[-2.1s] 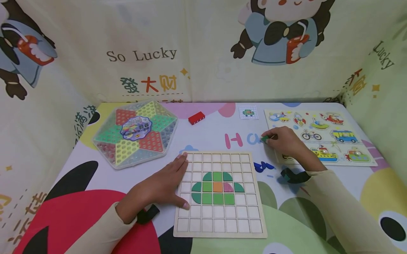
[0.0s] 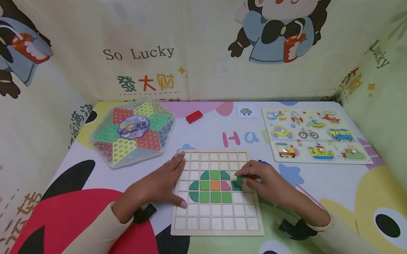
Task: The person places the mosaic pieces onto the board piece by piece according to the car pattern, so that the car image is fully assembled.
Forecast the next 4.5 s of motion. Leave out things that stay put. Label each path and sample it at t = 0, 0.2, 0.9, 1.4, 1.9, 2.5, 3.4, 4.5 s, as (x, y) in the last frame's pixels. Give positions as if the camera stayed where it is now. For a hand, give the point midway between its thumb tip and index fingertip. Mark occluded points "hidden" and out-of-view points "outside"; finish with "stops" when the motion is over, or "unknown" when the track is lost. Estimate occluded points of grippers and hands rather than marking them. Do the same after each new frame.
dark green quarter-circle mosaic piece: (240, 180) (237, 186) (236, 195) stops
right hand: (240, 181) (237, 188) (235, 196) (233, 196) (236, 188) (256, 168) (265, 166) (267, 167)

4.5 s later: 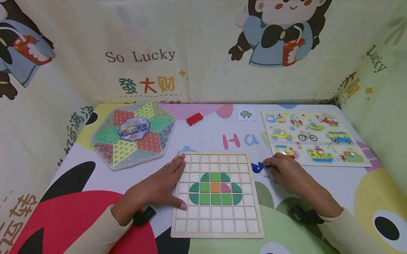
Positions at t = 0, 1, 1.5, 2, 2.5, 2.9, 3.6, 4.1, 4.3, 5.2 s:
blue semicircle mosaic piece: (267, 167) (252, 174) (248, 176) (236, 193) (227, 209) (226, 214) stops
right hand: (267, 168) (253, 176) (245, 182) (234, 197) (225, 214) (225, 219) (223, 218) (224, 218) (225, 218) (243, 186)

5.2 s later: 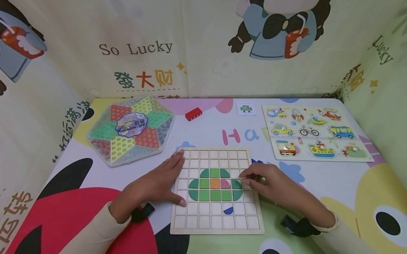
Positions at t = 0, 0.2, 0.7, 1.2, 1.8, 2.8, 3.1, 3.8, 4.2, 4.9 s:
blue semicircle mosaic piece: hidden hidden (259, 164) (260, 163) (262, 165) (264, 165) (261, 166) (243, 179) (235, 191) (226, 207)
right hand: (243, 183) (250, 174) (261, 164) (261, 164) (264, 168) (265, 167) (263, 167) (243, 182) (234, 194) (225, 210)

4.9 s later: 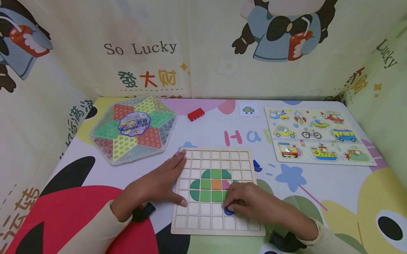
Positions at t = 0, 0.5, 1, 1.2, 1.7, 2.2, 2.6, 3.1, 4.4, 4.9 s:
right hand: (226, 211) (225, 212) (225, 211) (227, 204) (237, 187) (255, 168) (257, 163) stops

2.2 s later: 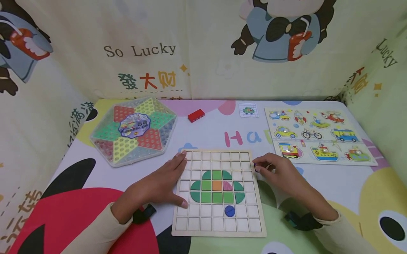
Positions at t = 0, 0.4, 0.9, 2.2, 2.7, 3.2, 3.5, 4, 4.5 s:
blue semicircle mosaic piece: (256, 164) (256, 163) (255, 163) (258, 161) (258, 161) (254, 159) (245, 166) (228, 182) (213, 197)
right hand: (255, 169) (257, 163) (257, 163) (258, 161) (258, 163) (254, 162) (244, 168) (227, 186) (211, 201)

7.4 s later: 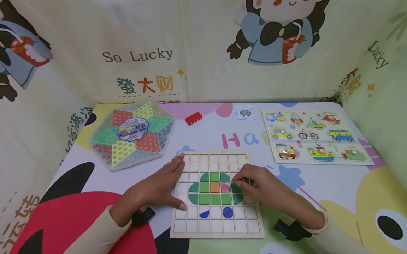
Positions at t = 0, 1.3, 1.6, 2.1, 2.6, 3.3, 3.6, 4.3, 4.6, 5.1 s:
blue semicircle mosaic piece: hidden (255, 170) (254, 168) (252, 165) (242, 162) (218, 175) (211, 182) (202, 208) stops
right hand: (234, 186) (255, 172) (256, 170) (253, 165) (241, 165) (217, 178) (209, 185) (199, 212) stops

